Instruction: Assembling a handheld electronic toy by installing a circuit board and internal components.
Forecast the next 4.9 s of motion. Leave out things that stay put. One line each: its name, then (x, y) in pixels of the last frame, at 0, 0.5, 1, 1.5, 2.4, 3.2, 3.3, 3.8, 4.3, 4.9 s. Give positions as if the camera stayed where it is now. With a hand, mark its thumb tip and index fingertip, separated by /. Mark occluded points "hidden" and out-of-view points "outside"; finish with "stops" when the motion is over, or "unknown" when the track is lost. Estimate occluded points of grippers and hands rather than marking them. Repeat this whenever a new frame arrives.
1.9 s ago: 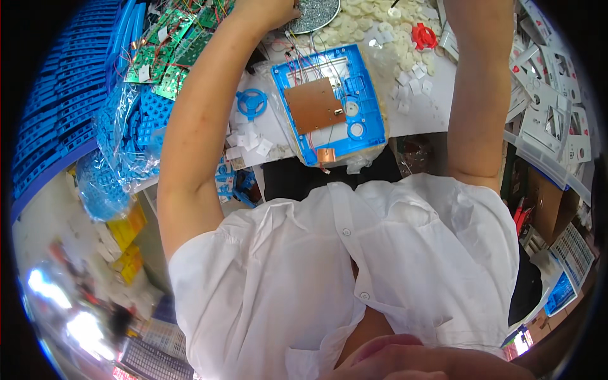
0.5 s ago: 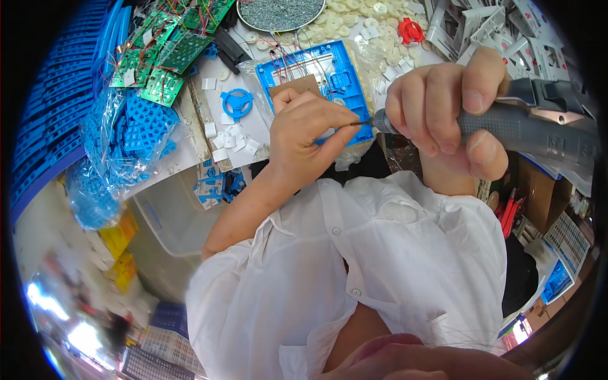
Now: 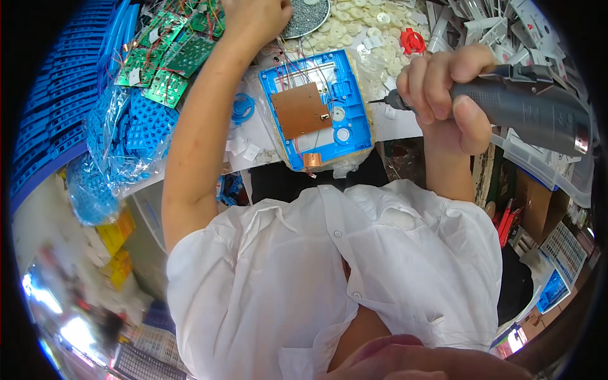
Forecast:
gray electric screwdriver: (499, 106) (440, 102) (425, 107) (420, 116) (464, 133) (426, 98) (432, 97) (409, 114) (392, 135) (380, 126)
brown circuit board: (300, 110) (297, 110) (294, 109) (291, 111) (285, 113) (268, 118) (268, 118) (268, 118) (273, 119) (284, 113)
left hand: (285, 8)/(273, 8) (330, 120)/(321, 117) (337, 158)/(340, 150) (334, 154)/(333, 148) (341, 151)/(343, 142) (270, 8)/(263, 9) (271, 8)/(265, 8) outside/(280, 2) (298, 113)/(290, 108) (302, 133)/(295, 130)
right hand: (463, 111)/(457, 70) (375, 117)/(377, 87) (354, 121)/(363, 93) (340, 122)/(351, 103) (441, 170)/(431, 116) (397, 133)/(379, 87) (401, 132)/(381, 85) (346, 150)/(335, 107) (312, 159)/(316, 126) (304, 153)/(307, 131)

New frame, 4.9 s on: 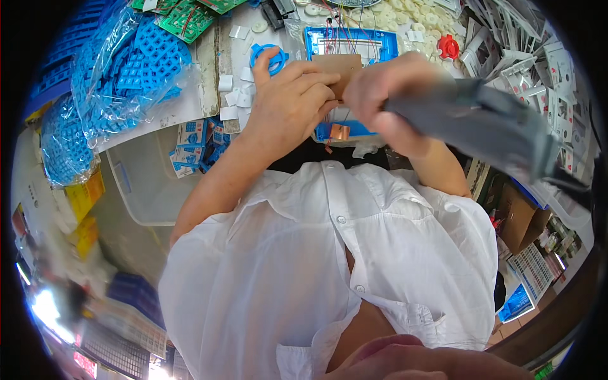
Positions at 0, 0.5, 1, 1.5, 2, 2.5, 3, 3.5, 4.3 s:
gray electric screwdriver: (461, 119) (502, 138) (478, 86) (513, 110) (478, 80) (436, 66) (507, 37) hidden hidden
copper foil tab: (340, 132) (340, 132) (340, 132) (340, 132) (340, 132) (340, 132) (340, 132) (340, 132) (329, 126)
left hand: (329, 105)/(325, 99) (354, 111)/(349, 104) (335, 105)/(324, 101) (340, 99)/(338, 95) (328, 116)/(321, 100) (330, 115)/(327, 95) (324, 140)/(319, 115) (318, 162)/(301, 154) (359, 81)/(350, 85)
right hand: (370, 122)/(380, 100) (446, 149)/(452, 108) (396, 72)/(406, 62) (466, 134)/(456, 81) (393, 74)/(396, 47) (315, 70)/(331, 55) unknown

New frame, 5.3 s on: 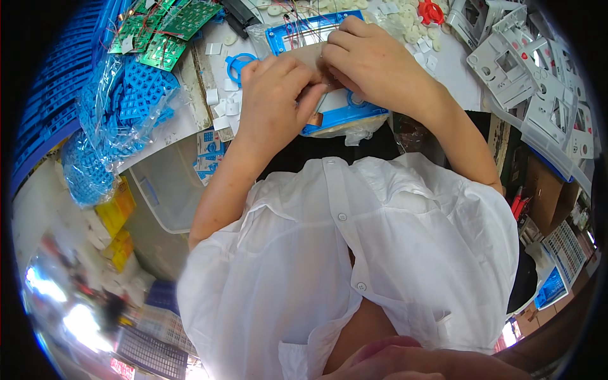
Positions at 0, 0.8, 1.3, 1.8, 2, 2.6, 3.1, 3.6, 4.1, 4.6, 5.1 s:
thin wire with small LED: hidden (360, 91) (360, 109) (361, 108) (358, 107) (379, 111) (383, 111) (371, 119) (360, 121) stops
left hand: (321, 90)/(318, 75) (341, 94)/(343, 88) (334, 107)/(344, 100) (341, 110)/(348, 103) (339, 110)/(346, 104) (331, 109)/(343, 102) (333, 112)/(344, 87) (360, 110)/(358, 101) (349, 116)/(346, 107) stops
right hand: (333, 69)/(334, 59) (367, 94)/(362, 84) (375, 116)/(372, 110) (383, 124)/(380, 119) (382, 123)/(375, 116) (392, 120)/(391, 115) (396, 114)/(392, 100) (376, 118)/(387, 101) (365, 122)/(377, 103) (367, 122)/(384, 99) (366, 119)/(380, 96)

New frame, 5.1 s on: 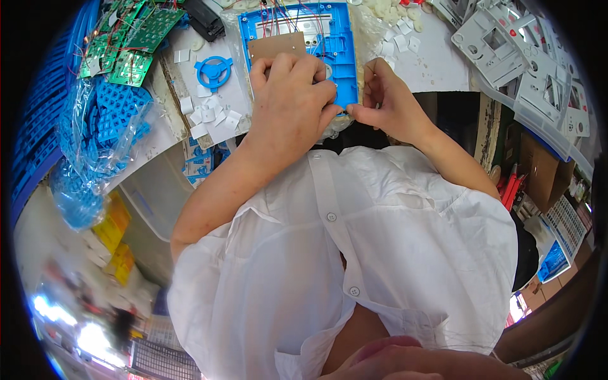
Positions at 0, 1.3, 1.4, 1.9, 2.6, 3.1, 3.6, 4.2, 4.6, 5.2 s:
copper foil tab: hidden (280, 111) (277, 113) (277, 89) (284, 95) (282, 97) (283, 95) stops
left hand: (332, 110)/(326, 102) (267, 113)/(263, 103) (262, 110)/(257, 101) (285, 103)/(274, 102) (275, 104)/(282, 96) (284, 109)/(282, 98) (283, 106)/(280, 98) (282, 104)/(281, 98) (283, 106)/(282, 98) (286, 102)/(283, 94)
right hand: (349, 110)/(361, 85) (303, 103)/(286, 98) (298, 108)/(284, 105) (297, 101)/(288, 90) (296, 101)/(290, 89) (291, 88)/(295, 83) stops

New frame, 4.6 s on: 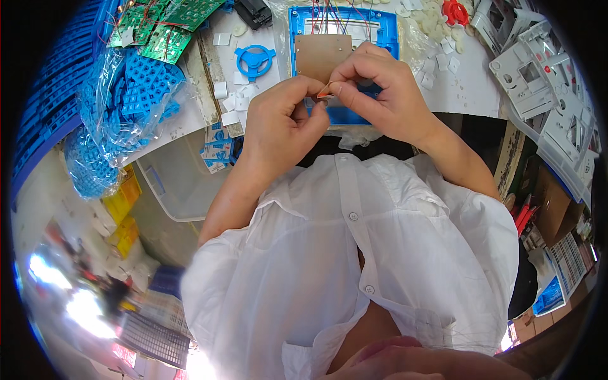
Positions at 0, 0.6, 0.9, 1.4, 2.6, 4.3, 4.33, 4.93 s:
copper foil tab: (323, 94) (323, 93) (322, 91) (324, 91) (325, 91) (350, 102) (350, 102) (328, 91)
left hand: (322, 107)/(322, 99) (325, 104)/(324, 95) (328, 102)/(323, 95) (327, 102)/(322, 95) (328, 97)/(322, 93) (339, 101)/(336, 94) (338, 102)/(334, 94) (331, 104)/(327, 91)
right hand: (337, 92)/(338, 87) (336, 89)/(338, 86) (336, 89)/(338, 86) (336, 90)/(338, 85) (338, 90)/(341, 87) (354, 95)/(353, 93) (354, 94)/(352, 92) (357, 104)/(336, 84)

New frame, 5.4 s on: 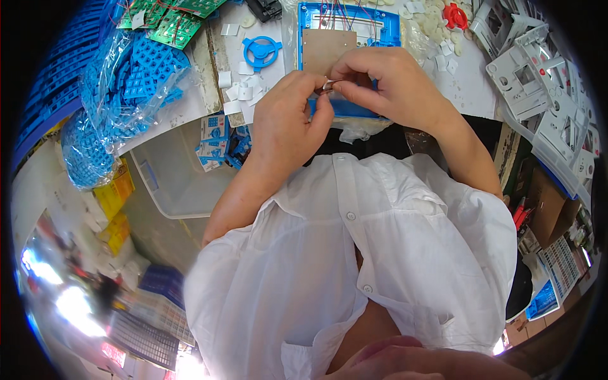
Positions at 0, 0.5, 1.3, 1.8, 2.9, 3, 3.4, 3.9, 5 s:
left hand: (324, 99)/(324, 89) (298, 111)/(300, 97) (308, 110)/(316, 93) (308, 110)/(316, 94) (307, 109)/(317, 97) (309, 108)/(312, 97) (319, 98)/(311, 93) (319, 96)/(317, 88) (305, 118)/(314, 101)
right hand: (340, 88)/(337, 77) (325, 92)/(333, 88) (330, 90)/(337, 85) (330, 90)/(338, 86) (329, 91)/(337, 86) (329, 92)/(336, 86) (334, 94)/(336, 84) (336, 95)/(338, 86) (325, 92)/(337, 85)

